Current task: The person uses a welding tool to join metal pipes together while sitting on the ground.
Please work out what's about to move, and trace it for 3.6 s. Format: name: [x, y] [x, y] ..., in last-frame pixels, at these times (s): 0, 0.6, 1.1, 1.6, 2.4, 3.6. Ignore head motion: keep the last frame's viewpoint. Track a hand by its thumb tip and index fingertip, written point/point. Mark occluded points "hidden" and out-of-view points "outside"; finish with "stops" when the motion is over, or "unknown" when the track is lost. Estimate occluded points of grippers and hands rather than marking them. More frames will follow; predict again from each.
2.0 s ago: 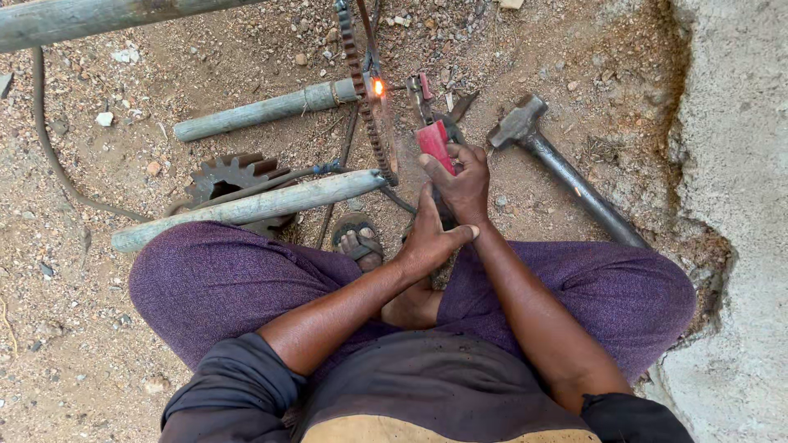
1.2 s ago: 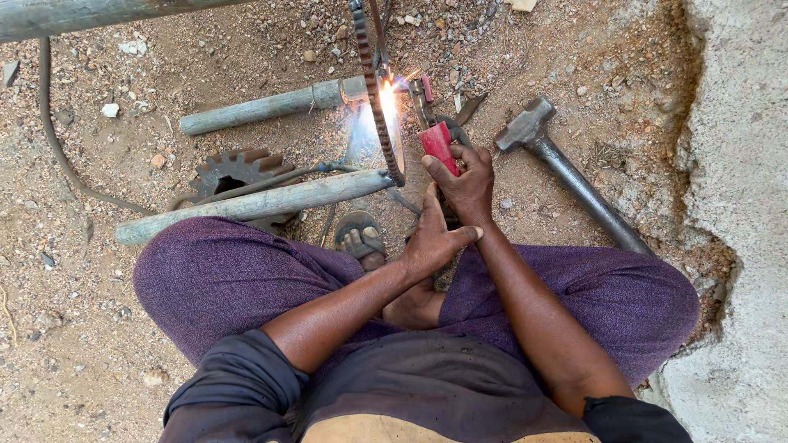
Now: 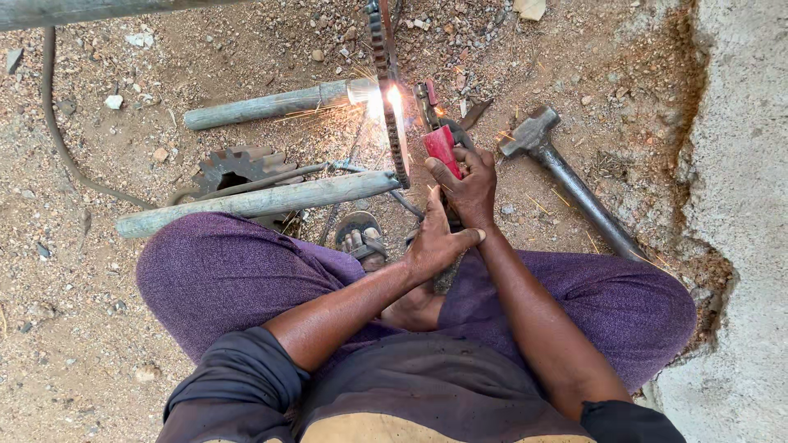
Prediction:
red welding electrode holder with cable: [441, 148] [442, 144] [463, 149] [460, 138] [441, 130] [446, 131]
left hand: [479, 233]/[446, 179] [481, 233]/[441, 181] [488, 214]/[465, 178] [482, 203]/[444, 169] [488, 204]/[448, 178] [489, 204]/[458, 173]
right hand: [429, 165]/[451, 156] [431, 164]/[453, 157] [453, 133]/[468, 128] [431, 128]/[453, 128] [427, 153]/[454, 128] [432, 151]/[458, 129]

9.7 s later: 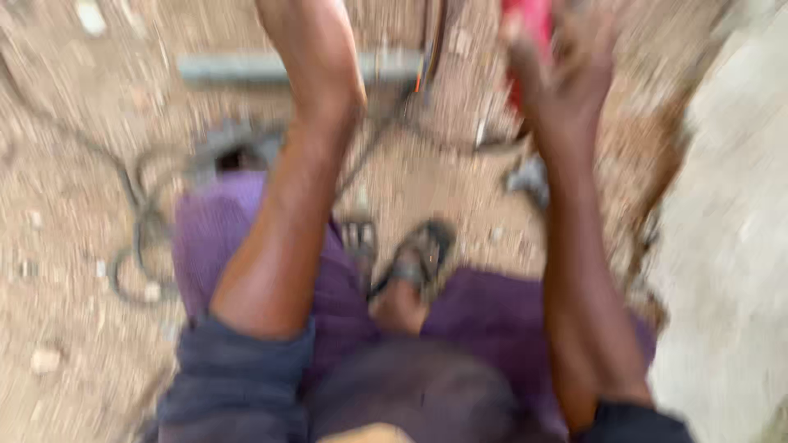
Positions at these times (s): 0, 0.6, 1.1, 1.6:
red welding electrode holder with cable: [526, 25] [508, 11] outside outside
left hand: outside [483, 56]/[500, 13] [487, 44]/[507, 13] [496, 36]/[510, 7]
right hand: [526, 26]/[546, 9] [531, 30]/[521, 28] [515, 23]/[536, 6] [520, 12]/[533, 6]

